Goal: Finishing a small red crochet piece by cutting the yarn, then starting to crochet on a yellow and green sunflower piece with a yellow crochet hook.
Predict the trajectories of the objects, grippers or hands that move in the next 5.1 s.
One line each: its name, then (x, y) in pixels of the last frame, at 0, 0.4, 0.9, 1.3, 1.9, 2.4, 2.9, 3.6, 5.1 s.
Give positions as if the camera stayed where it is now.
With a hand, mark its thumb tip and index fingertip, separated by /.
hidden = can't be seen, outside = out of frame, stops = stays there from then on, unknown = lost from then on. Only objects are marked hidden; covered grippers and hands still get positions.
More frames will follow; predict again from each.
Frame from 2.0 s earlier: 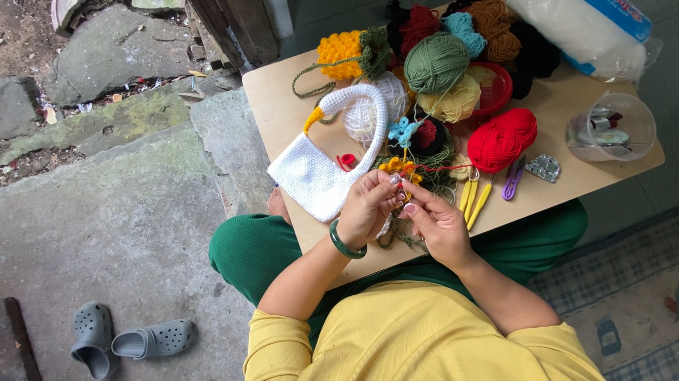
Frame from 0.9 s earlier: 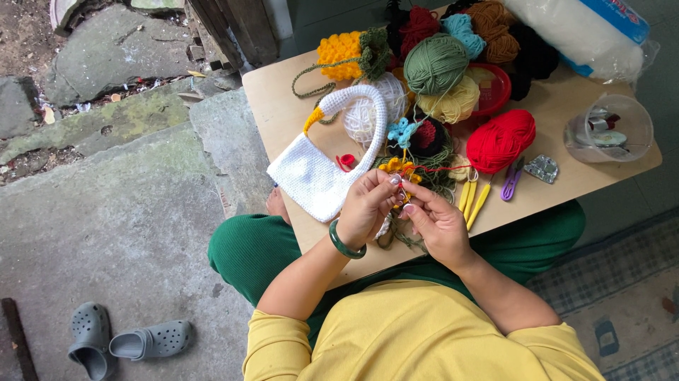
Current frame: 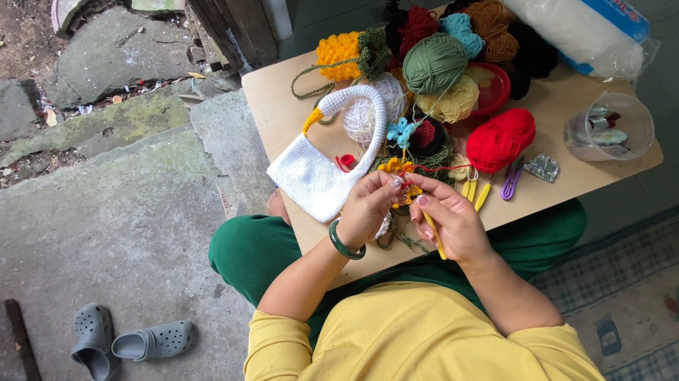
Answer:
yellow crochet hook: (434, 232) (440, 233) (441, 242) (442, 246) (440, 243) (443, 236) (438, 240) (444, 234) (432, 233)
small red crochet piece: (405, 185) (407, 184) (404, 186) (404, 186) (405, 187) (412, 188) (411, 199) (413, 198) (408, 196)
left hand: (398, 182)/(397, 189) (398, 181)/(399, 188) (396, 180)/(393, 187) (397, 180)/(393, 189) (398, 181)/(394, 192) (404, 188)/(400, 199) (406, 205)/(406, 212) (412, 206)/(407, 212) (402, 200)/(400, 200)
right hand: (420, 201)/(409, 177) (427, 200)/(413, 175) (422, 209)/(407, 183) (419, 215)/(405, 183) (420, 210)/(406, 183) (426, 205)/(415, 179) (422, 215)/(410, 188) (425, 211)/(417, 194) (417, 205)/(410, 194)

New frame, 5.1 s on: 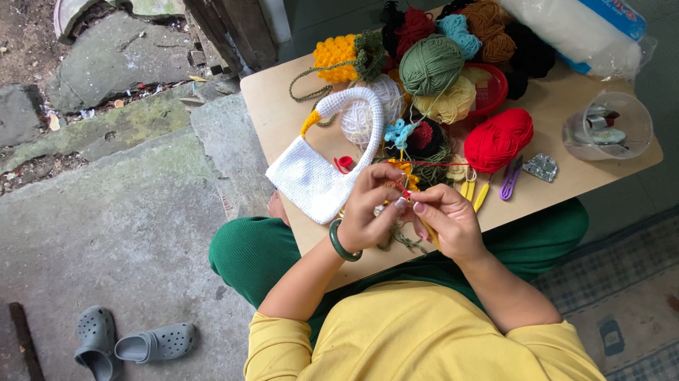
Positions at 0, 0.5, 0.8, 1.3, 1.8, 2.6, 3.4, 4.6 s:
yellow crochet hook: (431, 232) (422, 214) (418, 213) (421, 209) (425, 207) (446, 236) (433, 235) (427, 235)
right hand: (416, 205)/(409, 194) (420, 212)/(408, 195) (423, 217)/(406, 199) (424, 212)/(410, 191) (427, 209)/(415, 190) (425, 215)/(412, 202) (427, 212)/(409, 188) (423, 209)/(413, 181)

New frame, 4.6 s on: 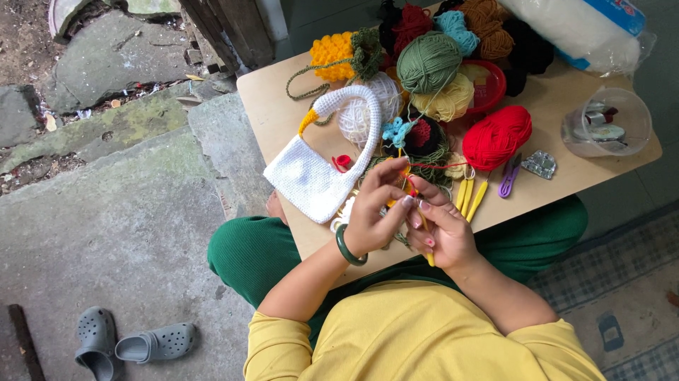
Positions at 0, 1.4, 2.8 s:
yellow crochet hook: (426, 233) (438, 232) (444, 224)
left hand: (407, 199)/(407, 204) (388, 179)/(408, 169) (399, 187)/(417, 189)
right hand: (423, 207)/(413, 179) (423, 210)/(411, 199) (434, 207)/(415, 189)

